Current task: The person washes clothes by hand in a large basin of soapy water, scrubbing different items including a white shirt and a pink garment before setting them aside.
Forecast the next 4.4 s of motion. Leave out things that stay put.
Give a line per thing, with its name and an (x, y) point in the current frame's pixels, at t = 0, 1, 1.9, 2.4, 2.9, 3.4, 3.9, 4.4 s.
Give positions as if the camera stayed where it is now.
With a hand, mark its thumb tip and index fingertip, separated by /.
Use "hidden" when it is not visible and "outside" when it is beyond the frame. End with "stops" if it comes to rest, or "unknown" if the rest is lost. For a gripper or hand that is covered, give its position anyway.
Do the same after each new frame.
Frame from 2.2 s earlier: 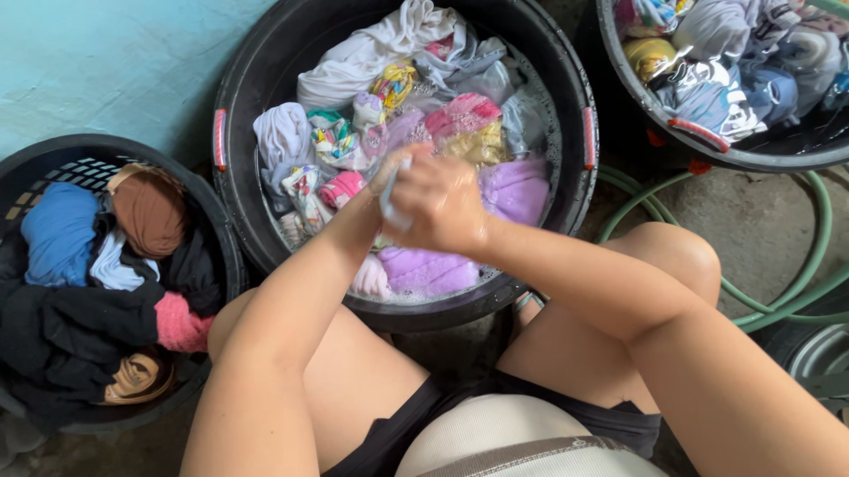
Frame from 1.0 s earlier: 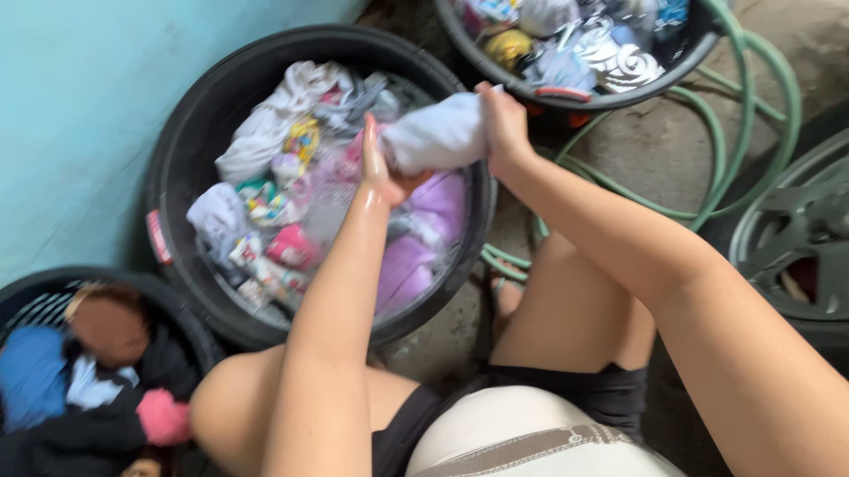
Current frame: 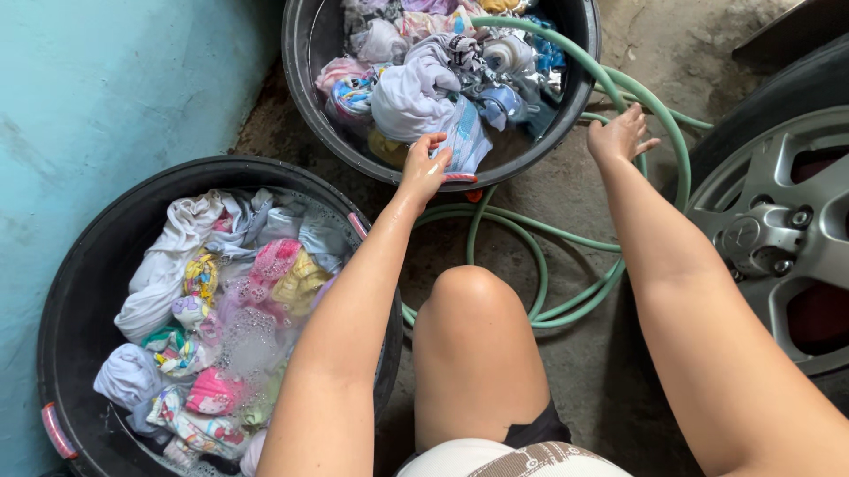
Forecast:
green garden hose: (650, 106) (658, 174) (538, 76) (545, 149) (620, 159) (537, 208) stops
left hand: (448, 151)/(443, 137) (471, 147)/(470, 131) (540, 93)/(529, 69) (539, 93)/(525, 67) (513, 128)/(503, 110) (515, 132)/(507, 110) (432, 173)/(426, 154) (316, 308)/(309, 304)
right hand: (597, 122)/(637, 103) outside outside (572, 80)/(579, 61) (631, 87)/(640, 69) (597, 74)/(635, 49) (417, 123)/(424, 94) (302, 272)/(299, 261)

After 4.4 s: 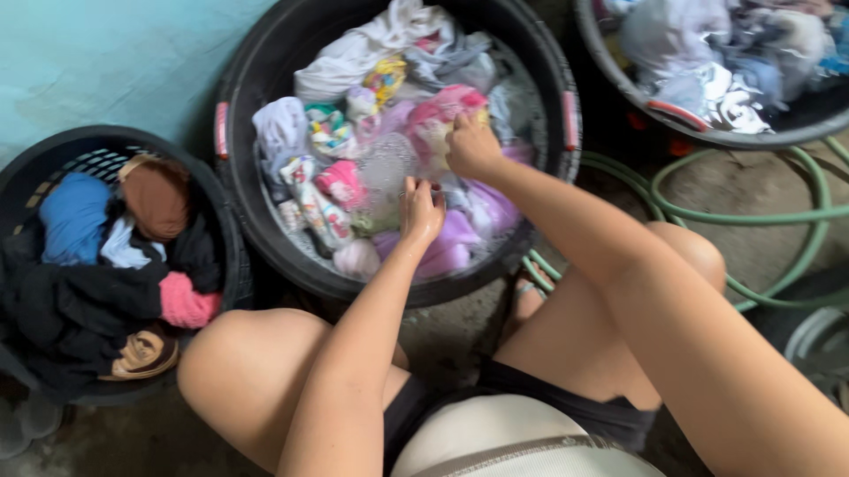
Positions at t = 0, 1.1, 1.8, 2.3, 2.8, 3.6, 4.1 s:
light pink garment: (405, 122) (409, 121) (428, 175) (422, 169) (427, 176) (423, 156) (420, 161)
left hand: (443, 195)/(439, 187) (396, 182)/(386, 150) (432, 203)/(419, 191) (412, 160)/(406, 160) (393, 167)/(389, 176) (405, 174)/(393, 168) (416, 178)/(392, 160)
right hand: (450, 156)/(452, 145) (392, 73)/(394, 81) (441, 167)/(444, 157) (403, 191)/(411, 187) (460, 122)/(469, 138) (413, 114)/(415, 117) (411, 122)/(423, 125)

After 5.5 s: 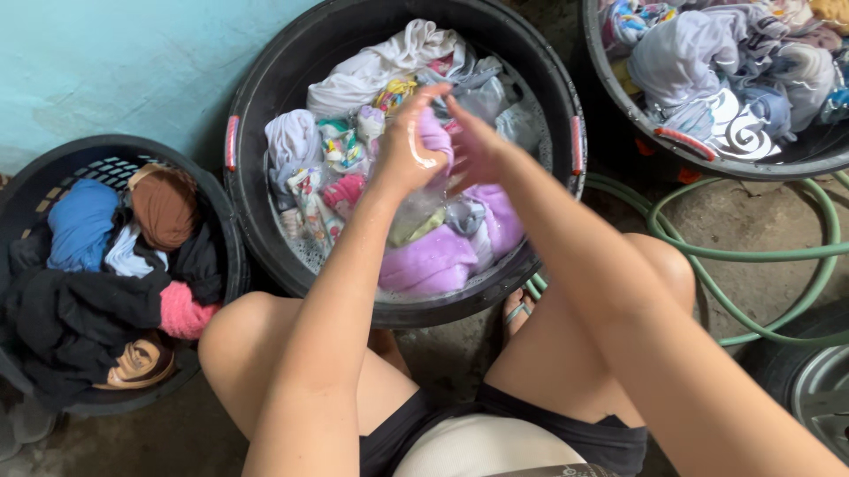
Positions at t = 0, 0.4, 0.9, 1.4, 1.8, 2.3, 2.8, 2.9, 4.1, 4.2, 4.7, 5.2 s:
light pink garment: (432, 139) (418, 134) (428, 172) (446, 230) (464, 177) (655, 69) (632, 70) stops
bright pink patterned garment: (459, 123) (459, 123) (459, 123) (459, 123) (459, 123) (459, 123) (470, 121) (459, 133) (388, 170) (414, 155) (450, 134) (434, 158)
left hand: (438, 145)/(442, 89) (415, 132)/(409, 97) (431, 133)/(441, 143) (473, 212)/(459, 215) (488, 150)/(485, 183) (558, 21)/(567, 54) (449, 161)/(451, 142) (441, 173)/(431, 151) (395, 143)/(404, 157) (405, 138)/(413, 153) (439, 196)/(420, 153) (410, 209)/(410, 203)
right hand: (455, 109)/(447, 147) (447, 87)/(420, 111) (395, 207)/(404, 200) (423, 266)/(421, 255) (454, 216)/(458, 211) (670, 60)/(672, 58) (483, 138)/(476, 131) (478, 146)/(472, 125) (373, 173)/(384, 170) (409, 145)/(423, 147) (461, 162)/(450, 142) (456, 187)/(451, 142)

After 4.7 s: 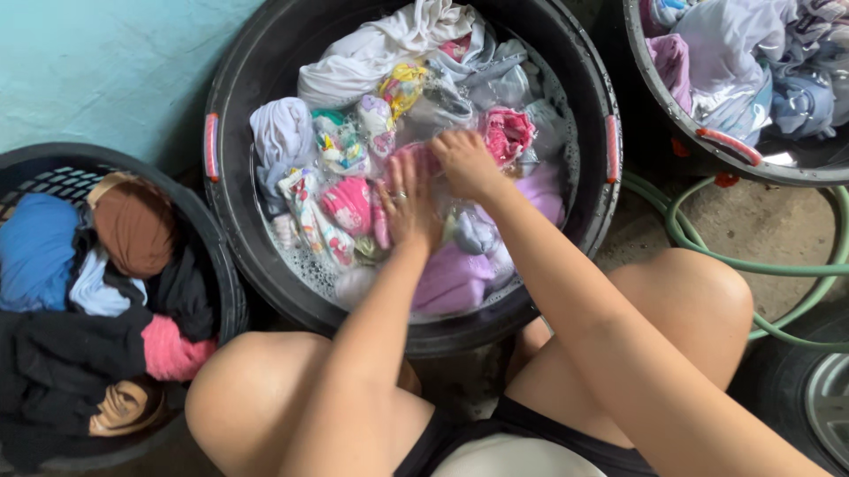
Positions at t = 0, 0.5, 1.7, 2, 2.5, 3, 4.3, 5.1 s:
bright pink patterned garment: (458, 148) (437, 172) (415, 158) (420, 169) (424, 159) (451, 201) (623, 79) (685, 39)
yellow garment: (501, 183) (501, 183) (501, 183) (501, 183) (501, 183) (501, 183) (501, 183) (468, 176)
left hand: (437, 202)/(415, 155) (402, 212)/(402, 204) (415, 203)/(408, 153) (418, 206)/(417, 174) (435, 174)/(417, 139) (443, 158)/(453, 131) (643, 71)/(610, 37) (439, 188)/(434, 183)
right hand: (461, 162)/(449, 139) (455, 191)/(451, 141) (436, 207)/(424, 160) (441, 192)/(439, 167) (445, 137)/(448, 123) (493, 138)/(411, 164) (564, 94)/(559, 90) (487, 155)/(489, 152)

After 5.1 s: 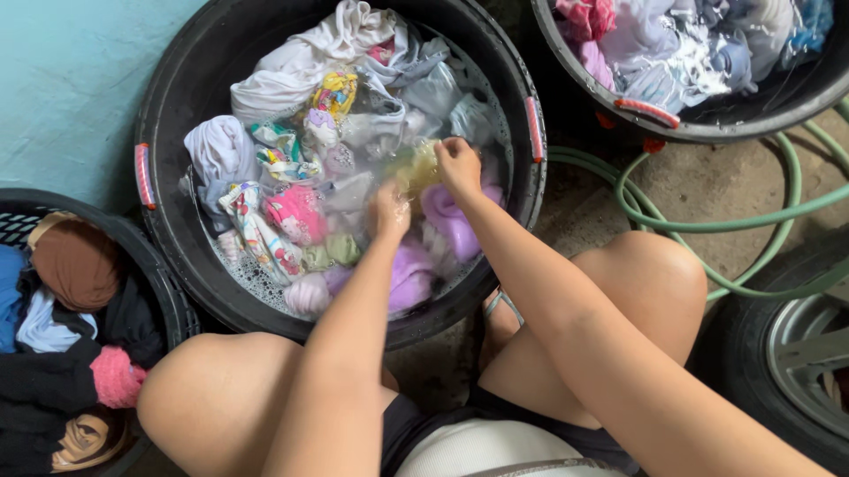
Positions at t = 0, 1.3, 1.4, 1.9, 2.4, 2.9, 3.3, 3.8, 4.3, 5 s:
yellow garment: (418, 167) (380, 158) (396, 146) (368, 166) (354, 158) (395, 184) (376, 154) (363, 167) (372, 162) (356, 174)
left hand: (399, 183)/(394, 179) (360, 182)/(341, 174) (352, 181)/(358, 175) (342, 163)/(342, 151) (307, 151)/(313, 135) (395, 202)/(384, 187) (353, 176)/(352, 149) (348, 52)/(348, 63) (407, 176)/(346, 128) (418, 201)/(442, 187)
right hand: (439, 147)/(443, 144) (398, 134)/(409, 114) (371, 168)/(381, 145) (383, 129)/(386, 123) (442, 103)/(432, 94) (412, 194)/(406, 176) (411, 166)/(415, 111) (379, 96)/(389, 81) (361, 137)/(385, 131) (391, 147)/(378, 125)

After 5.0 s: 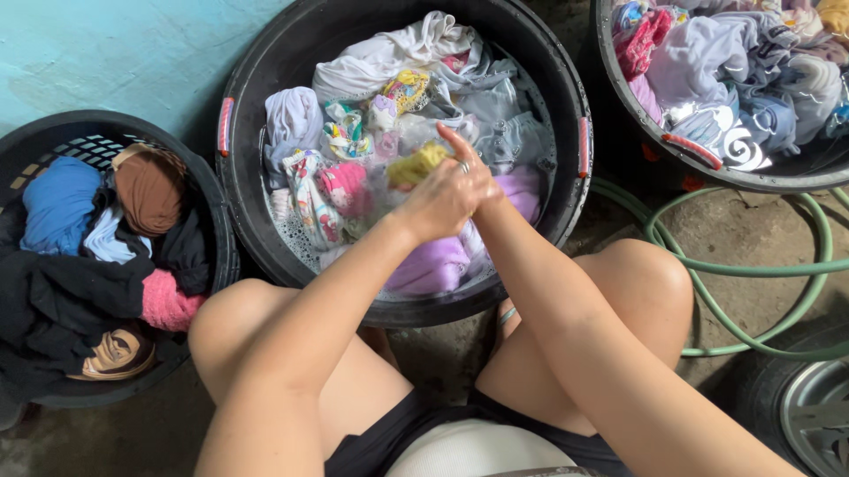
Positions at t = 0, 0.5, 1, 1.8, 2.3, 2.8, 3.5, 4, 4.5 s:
yellow garment: (419, 166) (454, 158) (431, 140) (454, 225) (468, 196) (552, 163) (684, 112) stops
grey-blue garment: (521, 140) (521, 140) (521, 140) (521, 140) (521, 140) (521, 140) (452, 203) (473, 142) (514, 123)
left hand: (466, 202)/(490, 193) (429, 166)/(459, 181) (383, 123)/(401, 133) (496, 191)/(472, 211) (466, 143)/(482, 174) (540, 118)/(532, 109) (457, 226)/(436, 204) (464, 158)/(460, 128) (492, 141)/(497, 108)
right hand: (449, 151)/(439, 130) (476, 121)/(461, 128) (460, 97)/(448, 103) (428, 267)/(430, 263) (461, 216)/(466, 204) unknown

